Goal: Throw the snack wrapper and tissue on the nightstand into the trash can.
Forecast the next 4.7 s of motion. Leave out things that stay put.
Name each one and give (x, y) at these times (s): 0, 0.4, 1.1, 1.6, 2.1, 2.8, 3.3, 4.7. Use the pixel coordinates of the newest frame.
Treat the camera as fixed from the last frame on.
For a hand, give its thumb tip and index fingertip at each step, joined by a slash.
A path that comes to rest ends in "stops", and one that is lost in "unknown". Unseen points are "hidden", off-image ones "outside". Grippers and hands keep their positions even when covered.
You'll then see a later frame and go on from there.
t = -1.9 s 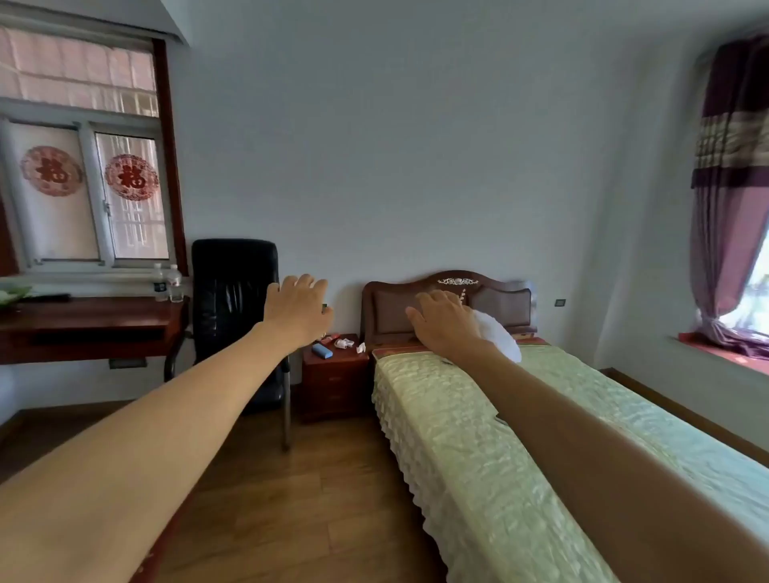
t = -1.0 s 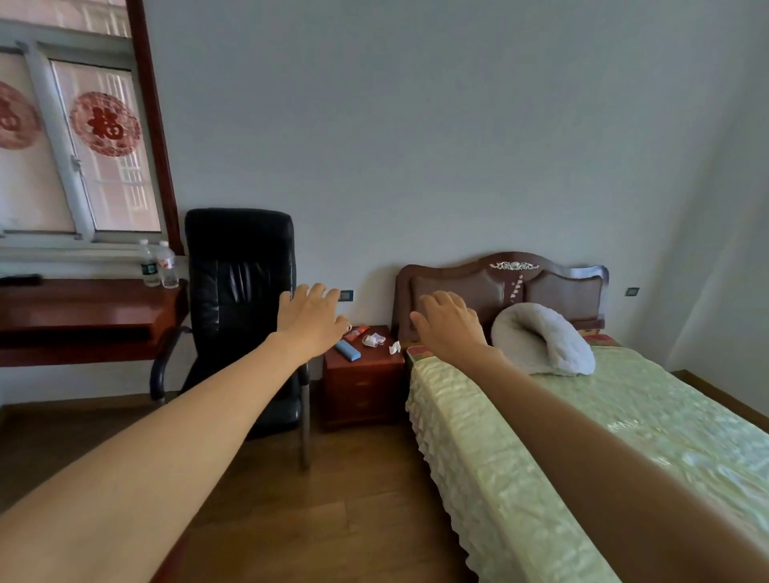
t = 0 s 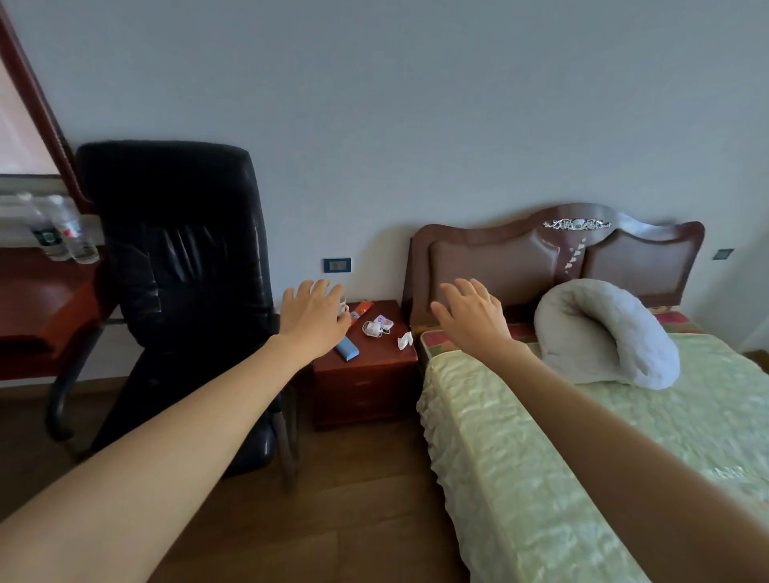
red snack wrapper: (359, 310) (359, 310) (359, 310) (359, 310) (359, 310) (359, 310) (361, 312) (436, 284)
crumpled white tissue: (405, 340) (405, 340) (405, 340) (405, 340) (405, 340) (405, 340) (393, 335) (452, 316)
left hand: (346, 308)/(338, 286) (344, 265)/(340, 249) (351, 259)/(349, 250) (361, 276)/(356, 268) (358, 309)/(355, 302) (354, 328)/(354, 318) (355, 329)/(351, 314) (429, 275)/(433, 272)
right hand: (438, 300)/(444, 286) (408, 260)/(414, 253) (392, 249)/(398, 245) (396, 261)/(399, 257) (398, 309)/(403, 312) (400, 341)/(403, 336) (392, 334)/(394, 329) (449, 315)/(461, 306)

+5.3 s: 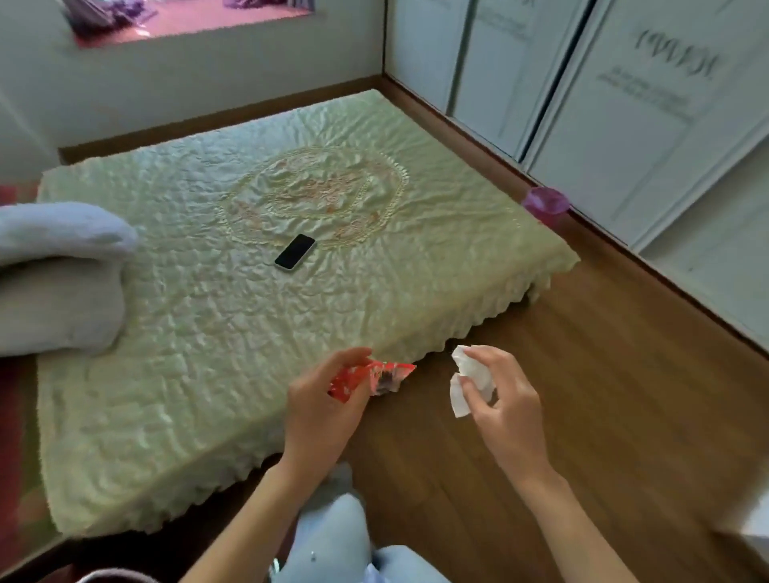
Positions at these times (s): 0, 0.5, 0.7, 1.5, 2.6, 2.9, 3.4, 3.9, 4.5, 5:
red snack wrapper: (368, 379) (539, 277) (584, 253) outside (735, 140) (698, 132) (612, 133) (564, 170) (545, 207) (545, 213)
crumpled white tissue: (470, 379) (620, 312) (672, 304) outside outside outside (664, 125) (606, 158) (574, 186) (549, 205)
left hand: (376, 374)/(373, 353) (549, 267)/(554, 255) (598, 242)/(610, 231) outside outside (733, 103)/(737, 93) (635, 101)/(635, 95) (578, 142)/(576, 139) (558, 180)/(554, 180) (548, 176)/(543, 174)
right hand: (459, 380)/(462, 349) (621, 302)/(631, 279) (674, 289)/(691, 267) outside outside outside (674, 104)/(671, 97) (609, 139)/(605, 134) (576, 167)/(572, 165) (553, 186)/(550, 185)

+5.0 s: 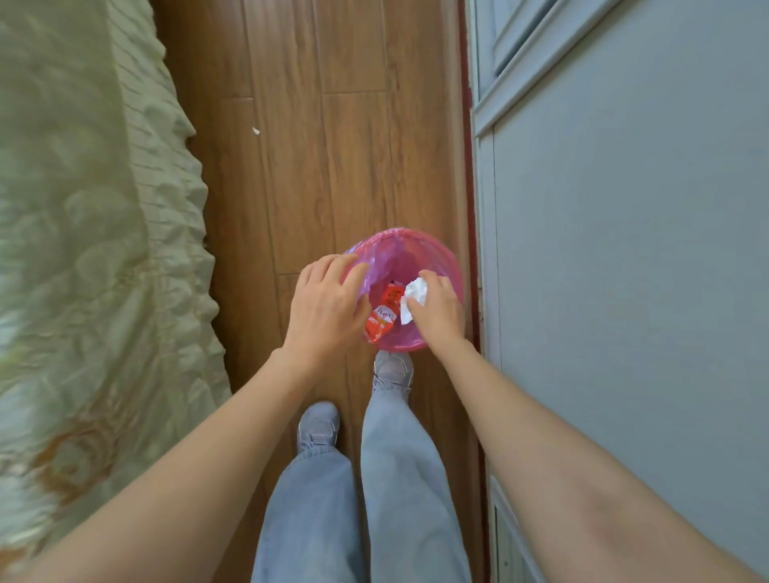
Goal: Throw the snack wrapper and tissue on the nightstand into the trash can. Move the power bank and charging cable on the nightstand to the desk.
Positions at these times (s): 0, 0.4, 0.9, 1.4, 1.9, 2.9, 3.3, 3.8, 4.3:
left hand: (358, 295)/(357, 271) (324, 285)/(321, 259) unknown
right hand: (408, 296)/(419, 275) (422, 276)/(429, 252) unknown

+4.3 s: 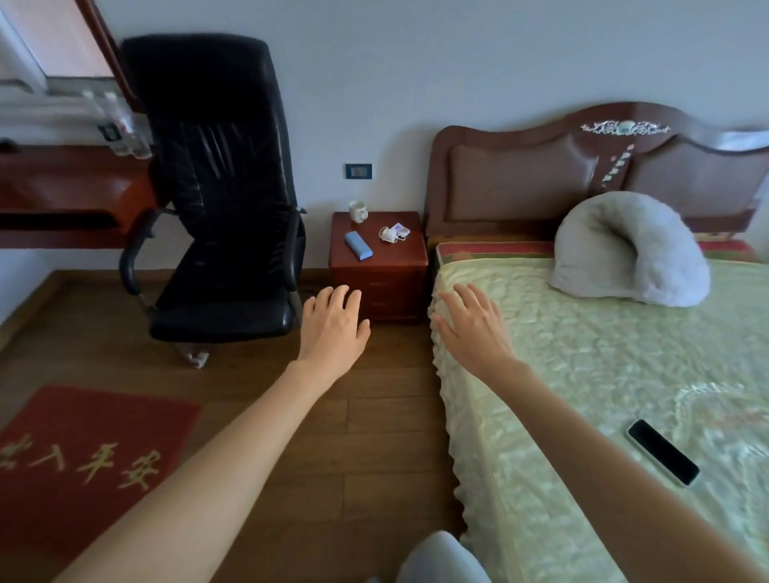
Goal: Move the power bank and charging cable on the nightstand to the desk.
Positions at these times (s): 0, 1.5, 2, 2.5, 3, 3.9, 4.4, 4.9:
blue power bank: (358, 245) (358, 245) (358, 245) (358, 245) (357, 240) (358, 227) (331, 194) (274, 225)
white charger with coiled cable: (389, 234) (389, 234) (389, 234) (389, 234) (389, 234) (380, 233) (360, 191) (307, 195)
left hand: (364, 322)/(353, 293) (357, 184)/(350, 178) (357, 199)/(347, 198) (367, 240)/(348, 239) (366, 243)/(350, 237) (365, 232)/(351, 224) (342, 199)/(322, 193) (292, 225)/(263, 223)
right hand: (439, 314)/(444, 293) (389, 179)/(393, 175) (384, 194)/(385, 192) (387, 220)/(388, 221) (389, 228)/(390, 224) (378, 236)/(379, 229) (361, 194)/(356, 187) (312, 203)/(301, 191)

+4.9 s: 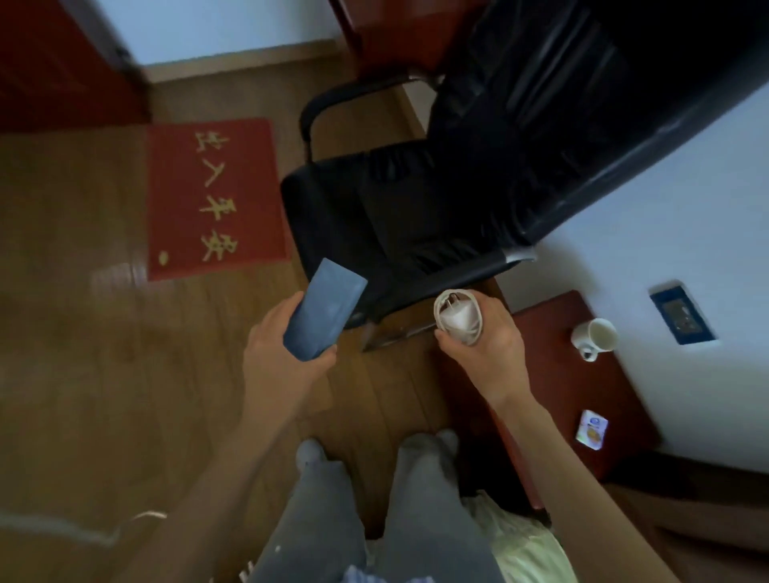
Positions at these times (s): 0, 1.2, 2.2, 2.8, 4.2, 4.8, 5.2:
blue power bank: (324, 309) outside outside outside outside outside outside
white charger with coiled cable: (458, 316) outside outside outside outside outside outside
left hand: (336, 345)/(307, 292) (3, 33)/outside outside outside outside outside outside
right hand: (442, 337)/(465, 299) (91, 13)/outside outside outside outside outside outside

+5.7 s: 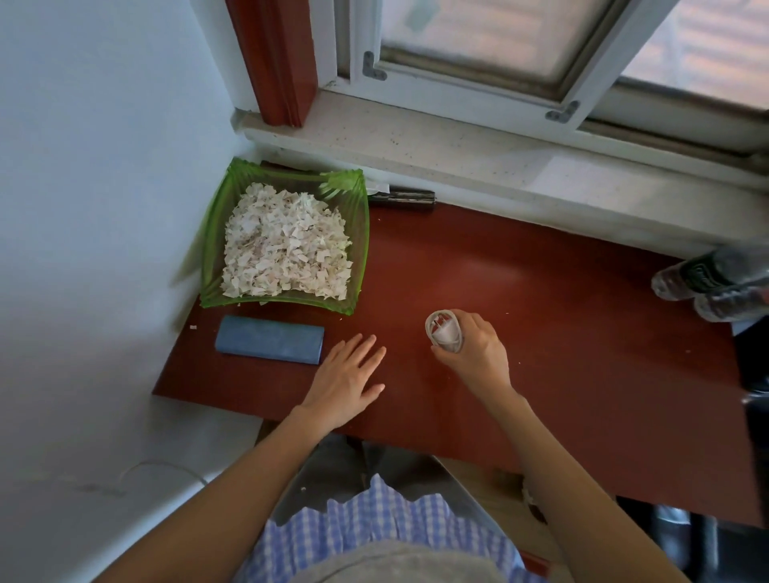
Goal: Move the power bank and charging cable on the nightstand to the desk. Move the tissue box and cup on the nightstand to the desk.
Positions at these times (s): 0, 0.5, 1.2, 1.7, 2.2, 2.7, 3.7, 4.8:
white charger with coiled cable: (445, 331) (402, 246) (388, 226) (398, 230) (398, 230) (398, 230) hidden hidden
left hand: (380, 386)/(380, 351) (380, 388)/(379, 351) (380, 390)/(379, 350) (378, 393)/(379, 352) (384, 390)/(390, 358) (507, 493)/(529, 462) outside outside
right hand: (433, 348)/(449, 316) (402, 269)/(406, 234) (388, 251)/(395, 214) (432, 314)/(442, 289) (489, 448)/(513, 435) outside outside outside

